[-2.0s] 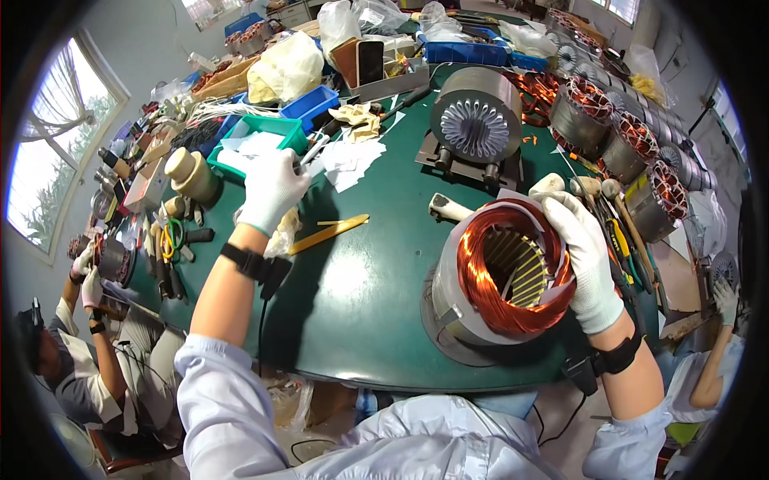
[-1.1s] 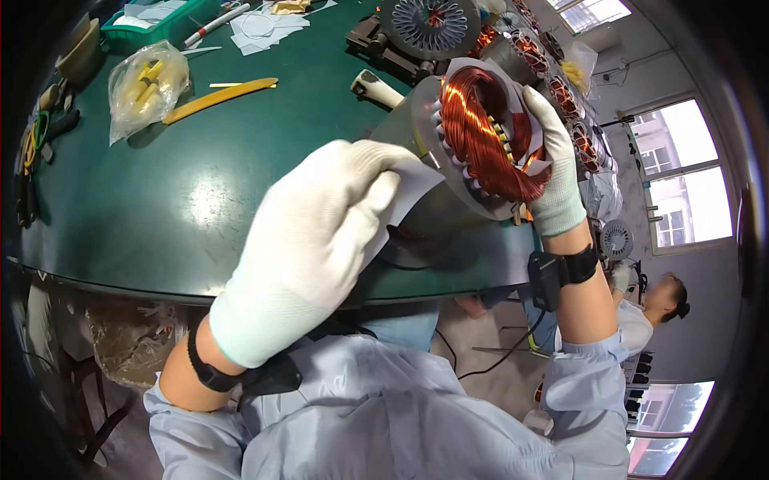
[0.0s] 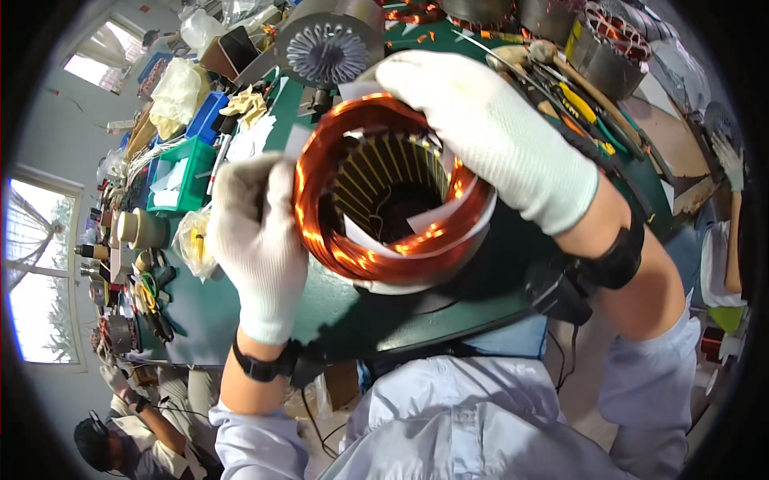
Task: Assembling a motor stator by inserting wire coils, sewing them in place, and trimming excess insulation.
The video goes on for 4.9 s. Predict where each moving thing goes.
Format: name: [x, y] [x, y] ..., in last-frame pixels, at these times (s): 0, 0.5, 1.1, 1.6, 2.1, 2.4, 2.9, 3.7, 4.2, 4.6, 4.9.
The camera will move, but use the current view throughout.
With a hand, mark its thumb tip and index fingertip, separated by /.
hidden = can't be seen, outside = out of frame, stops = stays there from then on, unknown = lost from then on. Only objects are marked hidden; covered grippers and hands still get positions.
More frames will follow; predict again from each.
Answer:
motor stator with copper coils: [392, 192] [387, 197] [379, 202] [393, 197] [391, 190] [381, 200] [396, 203] [398, 195] [375, 216] stops
white insulation paper sheet: [296, 144] [301, 131] [289, 135] [302, 123] [332, 94] [322, 112] [323, 115] [345, 104] [290, 156] [292, 149] [298, 143]
left hand: [281, 165]/[281, 159] [279, 148]/[281, 152] [267, 166]/[271, 162] [275, 149]/[278, 153] [296, 115]/[291, 121] [288, 121]/[286, 122] [297, 130]/[296, 136] [308, 137]/[294, 137] [304, 181]/[291, 152] [311, 172]/[304, 143] [315, 167]/[303, 140]
right hand: [403, 89]/[376, 97] [390, 108]/[360, 93] [363, 95]/[357, 106] [371, 86]/[366, 95] [346, 48]/[363, 110] [314, 75]/[324, 122] [357, 127]/[363, 151] [398, 93]/[369, 90] [602, 162]/[596, 152] [601, 163]/[597, 161] [616, 133]/[612, 124]

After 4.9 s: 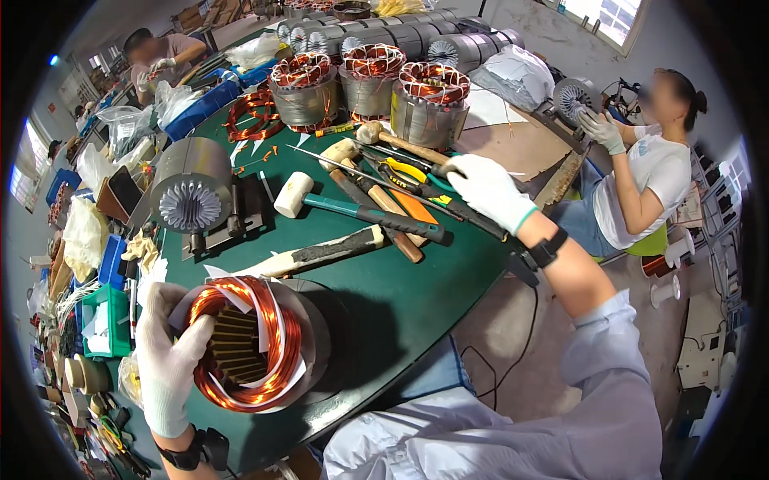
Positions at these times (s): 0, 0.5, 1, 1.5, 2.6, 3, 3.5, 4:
white insulation paper sheet: [186, 306] [192, 300] [207, 284] [207, 285] [217, 282] [210, 286] [200, 293] [201, 286]
black-handled metal pick tool: [511, 175] [424, 149] [428, 253] [277, 269] [176, 218] [193, 190] hidden hidden
left hand: [202, 322]/[190, 301] [212, 315]/[197, 297] [202, 304]/[194, 293] [197, 300]/[195, 295] [194, 288]/[187, 285] [197, 292]/[191, 292] [185, 310]/[186, 310] [183, 302]/[183, 302]
right hand: [452, 177]/[449, 169] [424, 152]/[432, 148] [418, 257]/[408, 253] [212, 298]/[222, 300] [208, 290]/[197, 271] [196, 263]/[190, 243] [223, 281]/[213, 256] [205, 278]/[219, 268]

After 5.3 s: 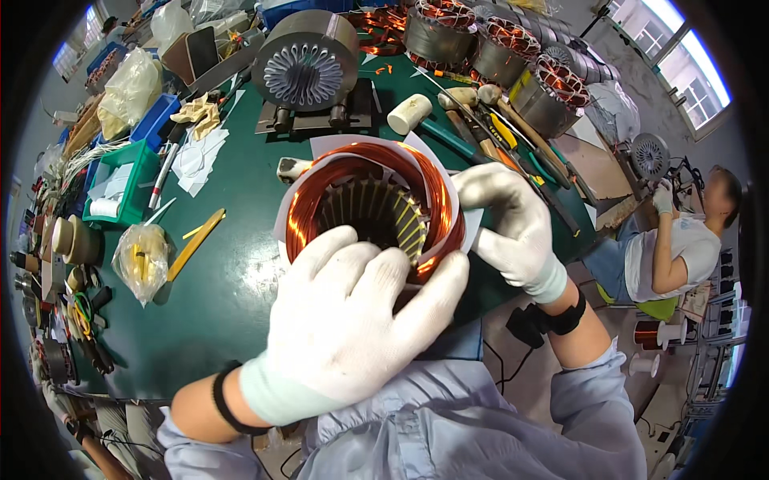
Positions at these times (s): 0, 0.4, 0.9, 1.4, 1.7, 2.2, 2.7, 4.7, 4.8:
motor stator with copper coils: [373, 216] [367, 212] [403, 225] [398, 225] [407, 216] [362, 233] [326, 255] [354, 230] [356, 233]
white insulation paper sheet: hidden hidden hidden [192, 160] [195, 216] [312, 308] [308, 339] [267, 175] [266, 176]
left hand: [414, 312]/[453, 268] [413, 306]/[455, 261] [188, 214]/[179, 190] [177, 189]/[174, 183] [168, 231]/[160, 215] [296, 321]/[294, 300] [279, 270]/[280, 269] [253, 174]/[250, 183] [251, 177]/[248, 187]
right hand: [470, 233]/[463, 196] [474, 244]/[472, 212] [488, 247]/[485, 217] [482, 257]/[473, 240] [487, 256]/[482, 240] [433, 297]/[400, 245] [387, 323]/[337, 257] [349, 106]/[356, 161] [352, 110]/[357, 162]

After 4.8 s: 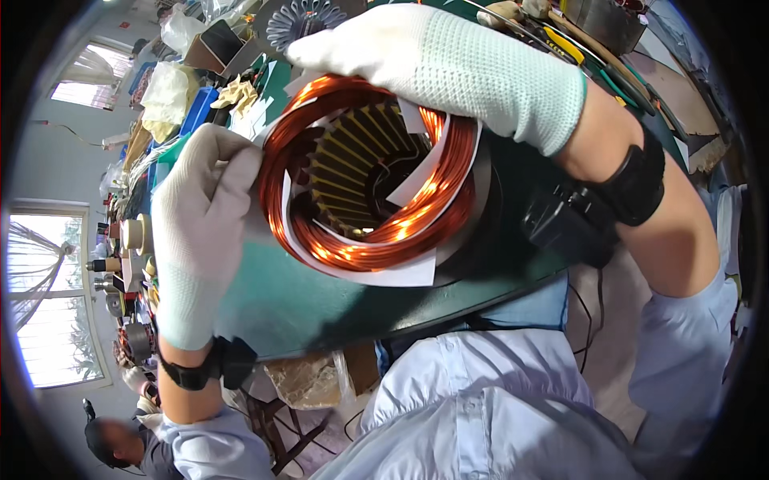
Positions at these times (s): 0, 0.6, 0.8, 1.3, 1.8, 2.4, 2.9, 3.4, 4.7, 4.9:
motor stator with copper coils: [370, 178] [437, 175] [395, 166] [391, 155] [380, 167] [370, 165] [384, 166] [368, 180] [374, 177] [379, 186]
white insulation paper sheet: [263, 137] [277, 178] [281, 191] [276, 163] [291, 96] [307, 109] [272, 104] [293, 101] [326, 107] [275, 113]
left hand: [244, 143]/[248, 153] [172, 166]/[170, 137] [506, 427]/[536, 379] [542, 410]/[575, 393] [278, 123]/[287, 79] [276, 91]/[294, 73] [245, 128]/[241, 109] [261, 118]/[266, 95] [257, 118]/[261, 117] [244, 134]/[247, 135]
right hand: [300, 39]/[351, 95] [340, 63]/[322, 65] [336, 53]/[340, 80] [317, 26]/[308, 65] [351, 67]/[314, 54] [352, 45]/[346, 72] [338, 31]/[338, 80] [340, 70]/[326, 78] [277, 124]/[298, 128] [292, 86]/[271, 109]

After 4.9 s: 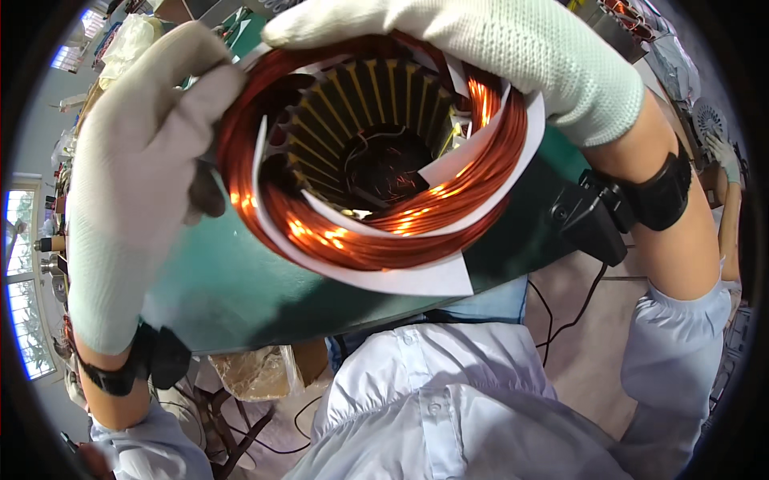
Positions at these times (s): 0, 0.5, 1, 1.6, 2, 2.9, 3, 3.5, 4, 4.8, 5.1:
motor stator with copper coils: [375, 154] [359, 151] [371, 147] [360, 147] [368, 149] [382, 161] [351, 164] [388, 152] [417, 139] [404, 145] [408, 154]
white insulation paper sheet: [255, 56] hidden hidden hidden [314, 68] [267, 42] [304, 83] [307, 27] [320, 16] [279, 104] hidden
left hand: [213, 77]/[214, 81] [241, 46]/[229, 76] [215, 59]/[225, 58] [345, 18]/[344, 11] [344, 50]/[367, 31] [236, 52]/[225, 85] [228, 85]/[222, 116] [274, 32]/[248, 63] [273, 39]/[271, 61] outside [193, 131]/[186, 120]
right hand: outside/[265, 33] [293, 25]/[263, 46] [340, 15]/[335, 46] [353, 6]/[340, 24] [357, 19]/[350, 20] [417, 44]/[314, 14] [292, 18]/[284, 61] [356, 20]/[320, 36] outside/[357, 19] [415, 0]/[406, 20] outside/[410, 12]

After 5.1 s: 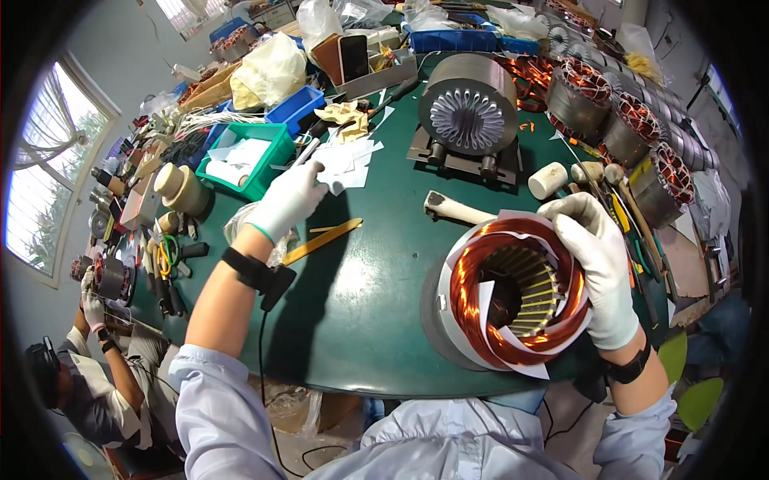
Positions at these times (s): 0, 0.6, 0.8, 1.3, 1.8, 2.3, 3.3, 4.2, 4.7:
motor stator with copper coils: [512, 294] [515, 286] [520, 282] [523, 346] [523, 346] [492, 302] [486, 306] [489, 311] [511, 291]
white insulation paper sheet: hidden [335, 211] [344, 245] [413, 276] [373, 258] [421, 309] [450, 324] [449, 307] [426, 296]
left hand: [326, 188]/[319, 173] [315, 208]/[313, 193] [313, 243]/[315, 238] [413, 300]/[374, 261] [401, 308]/[409, 288] [401, 326]/[408, 304] [431, 333]/[432, 323] [430, 300]/[423, 289] [426, 245]/[423, 240]
right hand: [565, 216]/[552, 213] [567, 215]/[557, 206] [572, 217]/[559, 203] [486, 290]/[468, 195] [444, 318]/[462, 214] [511, 344]/[537, 300] [514, 359]/[542, 273] [611, 261]/[604, 208] [526, 206]/[499, 185]

